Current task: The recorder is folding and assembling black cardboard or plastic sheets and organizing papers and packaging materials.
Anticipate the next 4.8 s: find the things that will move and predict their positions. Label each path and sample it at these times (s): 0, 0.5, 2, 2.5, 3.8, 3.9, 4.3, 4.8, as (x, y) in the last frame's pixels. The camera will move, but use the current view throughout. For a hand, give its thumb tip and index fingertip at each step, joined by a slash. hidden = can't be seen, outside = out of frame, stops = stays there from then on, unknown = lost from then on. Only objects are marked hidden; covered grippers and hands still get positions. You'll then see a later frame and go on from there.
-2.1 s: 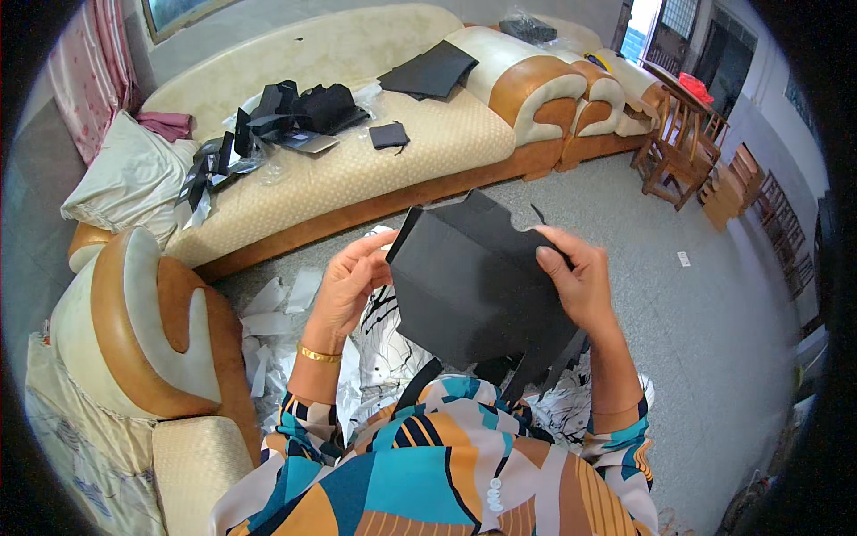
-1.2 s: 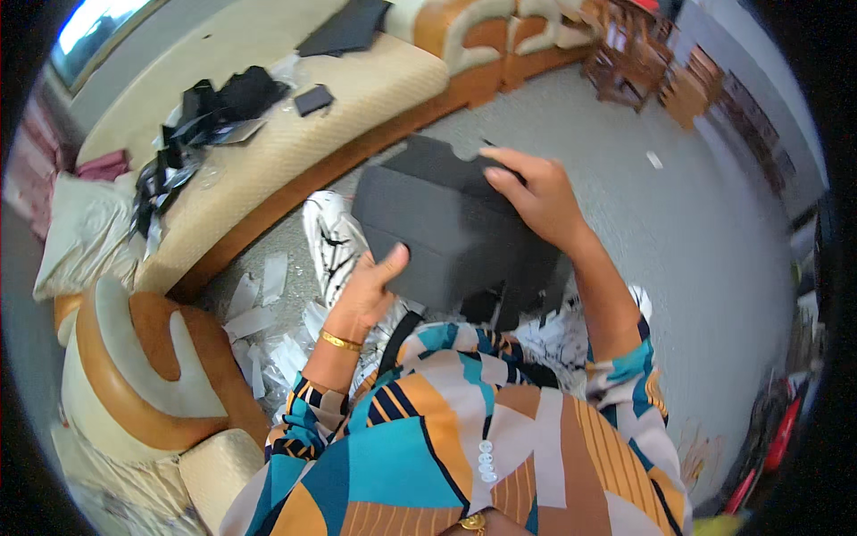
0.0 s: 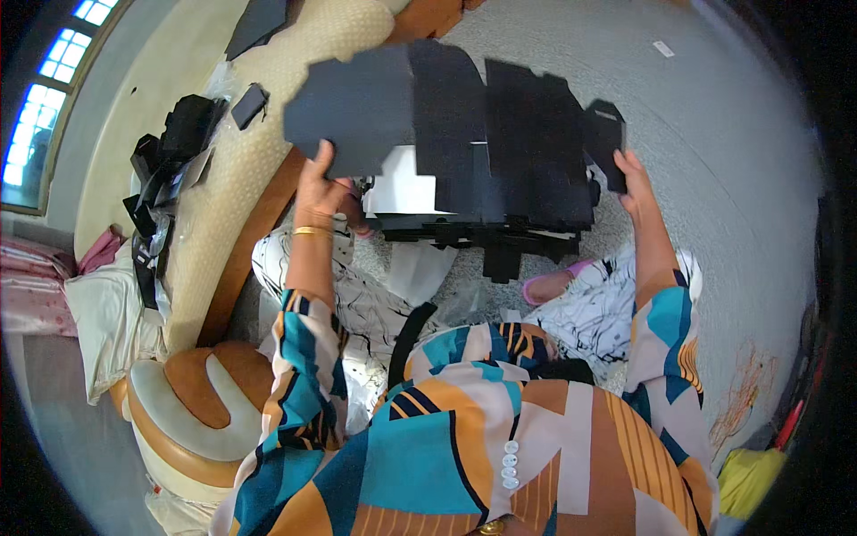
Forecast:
black die-cut cardboard sheet: (455, 121) (470, 192) (479, 198) (475, 198) (468, 195) (467, 196) (474, 199) (484, 193)
left hand: (325, 143)/(333, 130) (369, 213)/(371, 214) (462, 215)/(449, 181) (463, 215)/(450, 184) (461, 246)/(470, 188) (461, 247)/(471, 191) (463, 254)/(476, 200) unknown
right hand: (615, 151)/(610, 144) (584, 205)/(586, 204) (577, 217)/(586, 219) (540, 201)/(545, 176) (474, 147)/(488, 142) (474, 150)/(487, 143) (477, 157)/(488, 141) (486, 192)/(497, 163)

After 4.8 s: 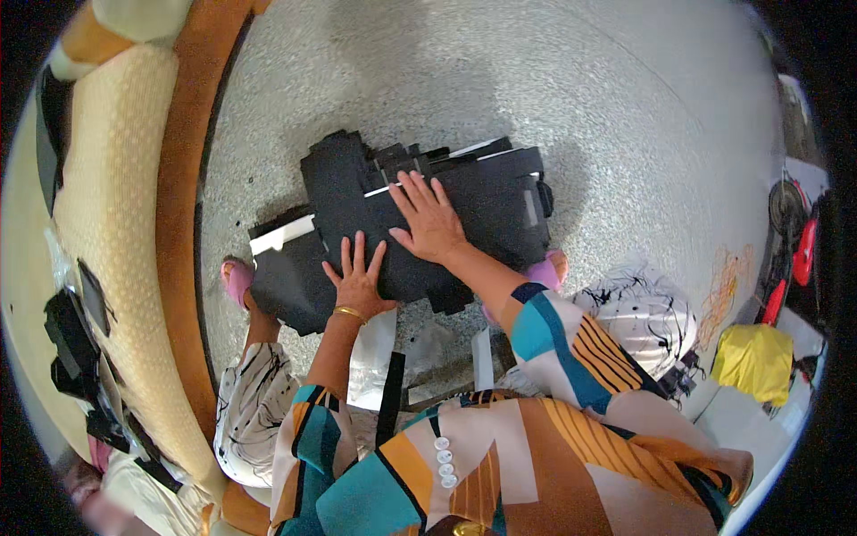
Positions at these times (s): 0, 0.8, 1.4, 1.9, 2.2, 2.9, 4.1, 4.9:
black die-cut cardboard sheet: (395, 234) (396, 238) (376, 238) (374, 237) (384, 240) (388, 240) (391, 250) (370, 258)
right hand: (396, 229)/(396, 186) (451, 219)/(451, 180) unknown

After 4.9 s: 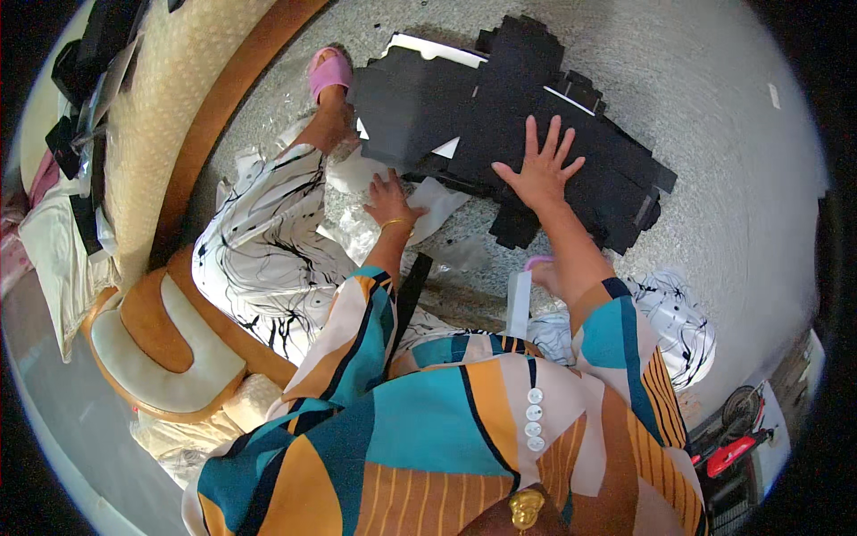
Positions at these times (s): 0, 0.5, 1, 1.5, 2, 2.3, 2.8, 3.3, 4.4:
wide black printed sleeve with white inside: (118, 74) (118, 74) (118, 74) (118, 74) (118, 74) (118, 74) (118, 74) (133, 69) (498, 301)
translucent white wrapper: (431, 208) (397, 211) (390, 223) (352, 243) (352, 243) (352, 243) hidden hidden hidden
small clear plastic scrap: (462, 255) (462, 255) (462, 255) (475, 261) (377, 245) hidden hidden hidden hidden
left hand: (419, 209)/(391, 172) (384, 222)/(378, 201) (390, 210)/(383, 180) (472, 252)/(476, 242) (397, 227)/(396, 211) (429, 213)/(434, 196) (181, 66)/(180, 54) (147, 65)/(134, 76) (424, 209)/(399, 184)
right hand: (498, 167)/(532, 120) (508, 165)/(540, 119) (502, 163)/(536, 116) (495, 162)/(529, 114) (492, 158)/(523, 109) (513, 161)/(539, 120) (537, 173)/(545, 144) (562, 229)/(562, 209) (606, 210)/(598, 188)

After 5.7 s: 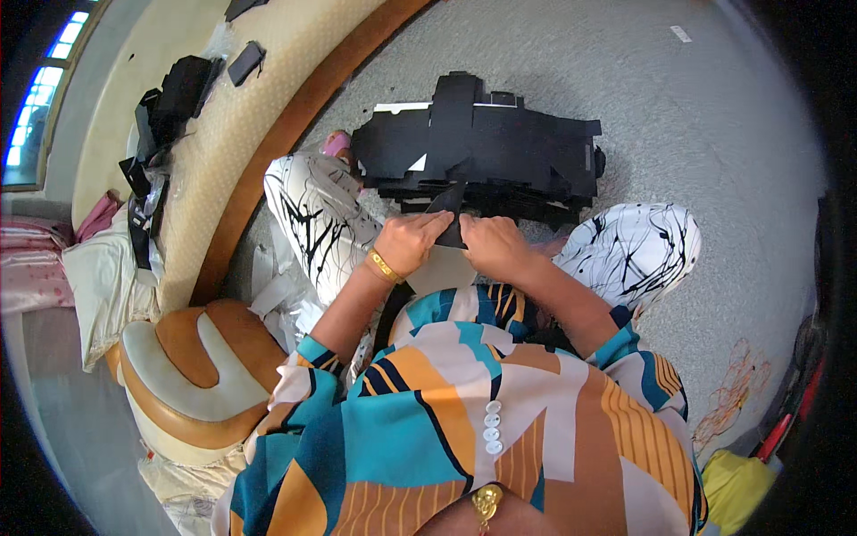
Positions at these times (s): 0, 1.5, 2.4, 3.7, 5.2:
wide black printed sleeve with white inside: (442, 234) (441, 235) (456, 160) (458, 235) (521, 168)
left hand: (431, 233)/(448, 212) (377, 239)/(387, 212) (354, 203)/(355, 175) (327, 207)/(361, 195) (435, 182)/(448, 187)
right hand: (468, 246)/(469, 225) (505, 258)/(510, 251) (571, 196)/(568, 180) (566, 168)/(565, 192) (602, 154)/(583, 153)

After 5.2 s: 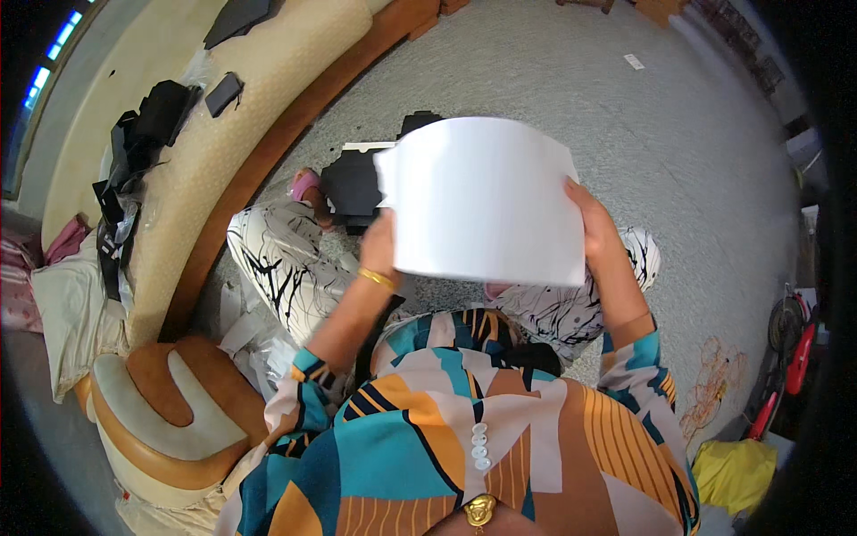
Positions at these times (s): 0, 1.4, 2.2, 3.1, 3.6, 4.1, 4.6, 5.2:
wide black printed sleeve with white inside: (485, 201) (468, 183) (461, 181) (464, 181) (453, 176) stops
crumpled clear plastic wrap: hidden hidden hidden (135, 211) (135, 211) (132, 207) (150, 212) (294, 314)
left hand: (402, 217)/(414, 222) (406, 187)/(397, 198) (428, 203)/(426, 175) (449, 225)/(442, 182) (364, 131)/(353, 125) (156, 208)/(142, 203) (183, 229)/(183, 225) (133, 296)/(126, 307)
right hand: (563, 182)/(545, 183) (535, 212)/(544, 218) (489, 214)/(503, 188) (501, 228)/(515, 190) (529, 202)/(524, 180) (536, 220)/(529, 216) (524, 231)/(523, 231) (520, 252)/(517, 251)

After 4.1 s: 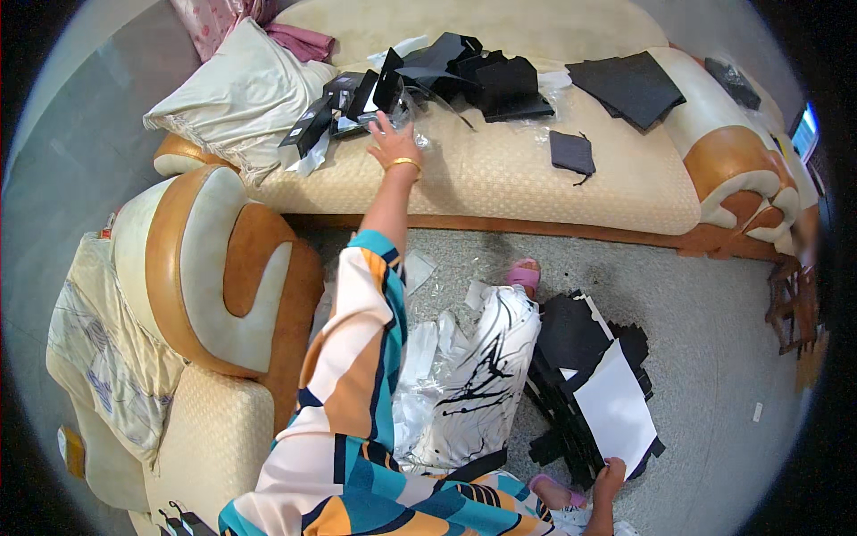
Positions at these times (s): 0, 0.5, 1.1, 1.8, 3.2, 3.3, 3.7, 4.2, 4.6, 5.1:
narrow black printed box: (308, 127) (308, 127) (308, 127) (294, 182) (522, 533) outside outside (529, 523) (536, 522) (526, 523)
crumpled clear plastic wrap: (396, 115) (403, 138) (418, 361) (418, 361) hidden hidden hidden hidden hidden hidden
left hand: (413, 145)/(406, 124) (413, 189)/(415, 184) (307, 167)/(289, 162) (313, 190)/(294, 204) (552, 516)/(570, 487) (561, 516)/(577, 488) (600, 496)/(572, 483) (610, 461)/(577, 453) (622, 463)/(588, 461) (611, 473)/(577, 462)
right hand: (607, 468)/(608, 462) (594, 466)/(593, 465) (575, 475)/(573, 471) (568, 475)/(568, 471) (600, 516)/(636, 480) (574, 527)/(619, 481) (557, 530)/(580, 503) (547, 520)/(568, 514) (578, 531)/(589, 496) (552, 530)/(558, 517)

